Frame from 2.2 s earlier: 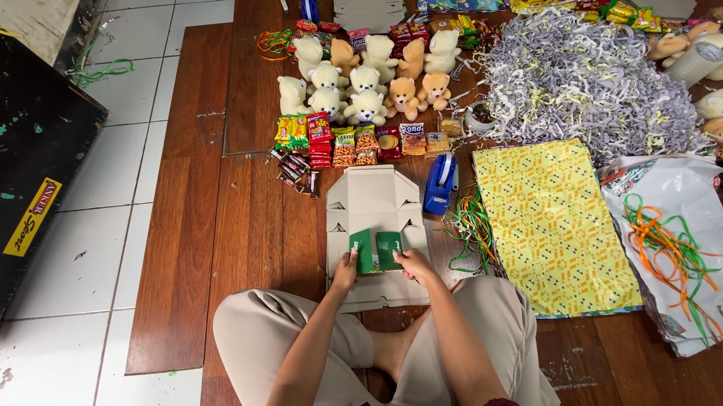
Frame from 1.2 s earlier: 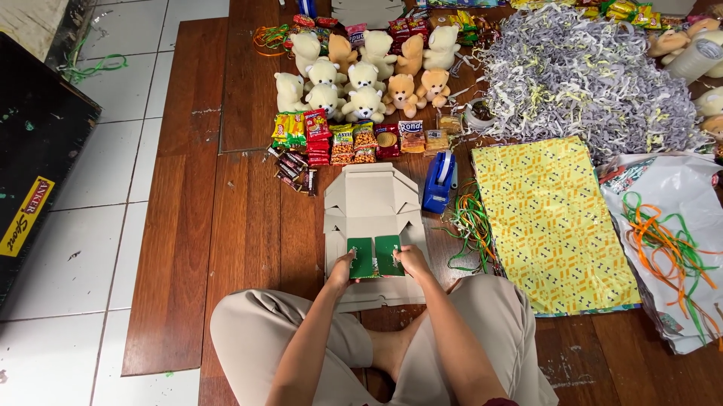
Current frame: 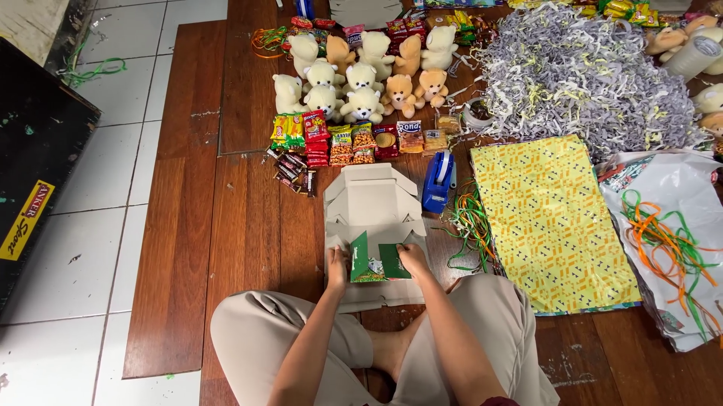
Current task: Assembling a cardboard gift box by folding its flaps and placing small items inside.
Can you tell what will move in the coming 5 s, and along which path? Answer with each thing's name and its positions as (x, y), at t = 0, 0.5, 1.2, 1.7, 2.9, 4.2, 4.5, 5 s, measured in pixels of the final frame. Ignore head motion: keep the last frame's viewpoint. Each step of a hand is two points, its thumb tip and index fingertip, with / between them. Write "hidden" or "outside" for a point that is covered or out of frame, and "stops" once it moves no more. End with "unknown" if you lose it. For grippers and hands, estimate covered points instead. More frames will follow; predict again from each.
green and white cardboard gift box blank: (376, 255) (378, 251) (375, 239) stops
left hand: (334, 247)/(344, 250) (353, 254)/(366, 248) (359, 247)/(352, 261) (356, 254)/(345, 241) (371, 261)/(370, 245) (353, 268)/(335, 246) (356, 271)/(337, 253) (352, 259)/(337, 250)
right hand: (395, 247)/(395, 254) (402, 237)/(402, 241) (395, 246)/(402, 260) (394, 250)/(401, 263) (377, 253)/(380, 233) stops

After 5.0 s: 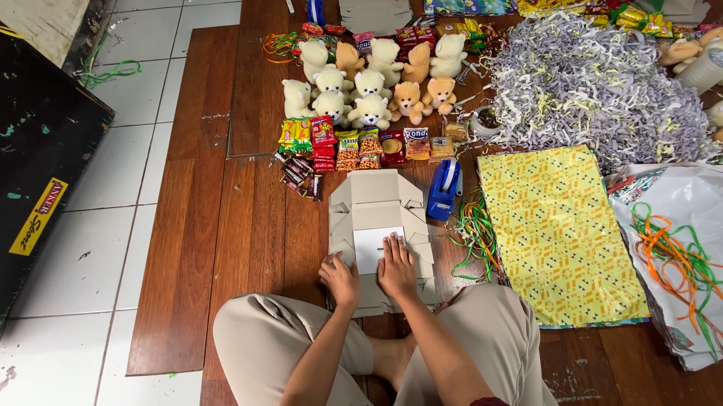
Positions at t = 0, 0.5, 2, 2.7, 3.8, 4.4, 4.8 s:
left hand: (356, 262)/(341, 253) (373, 267)/(374, 256) (377, 269)/(365, 252) (386, 278)/(369, 254) (375, 262)/(376, 261) (370, 263)/(370, 254) (386, 274)/(372, 253)
right hand: (380, 260)/(385, 239) (380, 260)/(386, 238) (381, 258)/(384, 237) (396, 258)/(386, 242) (417, 264)/(423, 247) (401, 263)/(395, 250) (398, 269)/(396, 252)

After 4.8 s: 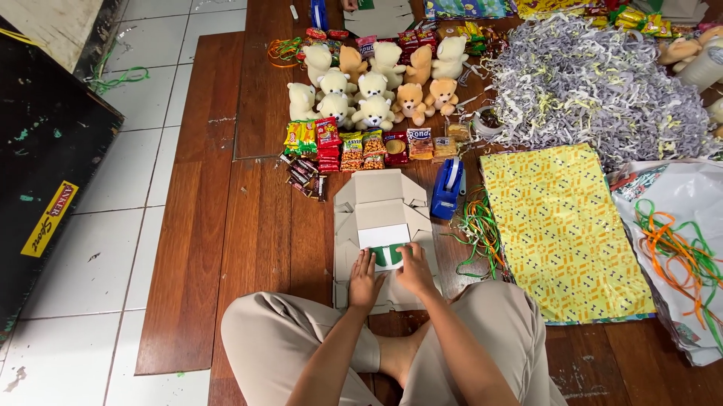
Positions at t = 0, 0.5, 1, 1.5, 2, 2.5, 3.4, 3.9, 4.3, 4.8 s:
left hand: (388, 273)/(374, 252) (382, 269)/(374, 253) (362, 273)/(374, 249) (366, 276)/(374, 257) (368, 266)/(378, 254) (366, 264)/(368, 250) (361, 255)/(364, 244) (351, 255)/(355, 255) (361, 256)/(354, 252) (358, 258)/(355, 258)
right hand: (400, 268)/(398, 251) (403, 272)/(397, 252) (408, 271)/(400, 250) (408, 272)/(402, 252) (409, 269)/(403, 251) (409, 255)/(402, 243) (404, 245)/(401, 246) (398, 250)/(406, 249) stops

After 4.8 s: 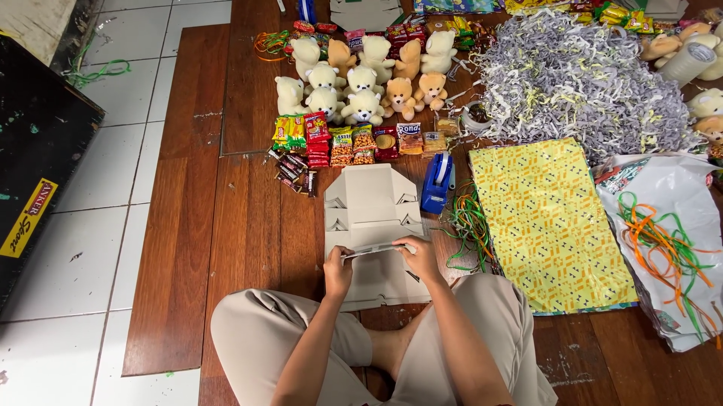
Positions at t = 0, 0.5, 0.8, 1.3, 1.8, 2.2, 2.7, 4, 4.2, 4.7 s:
left hand: (352, 255)/(349, 255) (355, 259)/(353, 261) (353, 260)/(355, 257) (354, 260)/(361, 257) (348, 271)/(364, 261) (339, 256)/(329, 247) (353, 254)/(345, 242) (358, 256)/(350, 239) (357, 254)/(351, 241) (363, 264)/(349, 245)
right hand: (397, 249)/(392, 244) (400, 249)/(394, 240) (405, 251)/(395, 246) (408, 254)/(393, 249) (416, 265)/(393, 255) (417, 245)/(418, 227) (409, 243)/(415, 222) (413, 243)/(407, 230) (416, 238)/(411, 223) (417, 237)/(413, 224)

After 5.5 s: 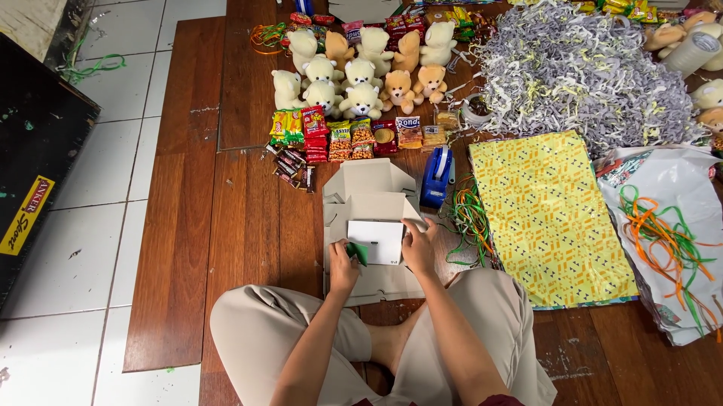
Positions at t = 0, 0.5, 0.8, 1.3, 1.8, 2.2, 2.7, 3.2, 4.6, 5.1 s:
green and white cardboard gift box blank: (375, 240) (373, 240) (373, 233) (363, 230) (372, 231) (363, 226) (356, 222) stops
left hand: (355, 262)/(348, 241) (347, 257)/(344, 237) (347, 254)/(343, 241) (362, 248)/(344, 240) (342, 251)/(337, 238) (314, 239)/(308, 231) (326, 245)/(302, 237) (358, 259)/(360, 249) (369, 268)/(368, 246) (369, 266)/(369, 247)
right hand: (408, 235)/(401, 221) (393, 238)/(398, 234) (392, 240)/(397, 235) (366, 271)/(363, 258) (417, 237)/(421, 222) (411, 243)/(412, 225) (396, 254)/(388, 237) (391, 242)/(395, 241) (377, 245)/(383, 241) (377, 246)/(397, 231)

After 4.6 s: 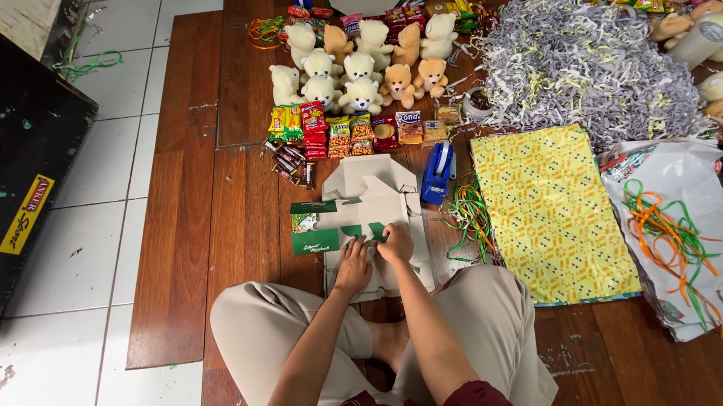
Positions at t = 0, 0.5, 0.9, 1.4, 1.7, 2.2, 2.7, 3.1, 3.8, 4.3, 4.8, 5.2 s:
left hand: (371, 264)/(370, 242) (371, 262)/(371, 243) (371, 263)/(371, 243) (370, 263)/(371, 243) (370, 262)/(370, 242) (365, 256)/(367, 242) (367, 259)/(370, 244) (378, 264)/(368, 245) (392, 263)/(384, 230) (393, 263)/(390, 226) (390, 263)/(390, 229) (385, 249)/(395, 226)
right hand: (379, 241)/(385, 236) (379, 242)/(399, 227) (388, 240)/(396, 228) (393, 238)/(406, 227) (399, 236)/(407, 226) (400, 235)/(407, 226) (396, 237)/(400, 224) (402, 229)/(400, 214) (403, 219)/(397, 195) stops

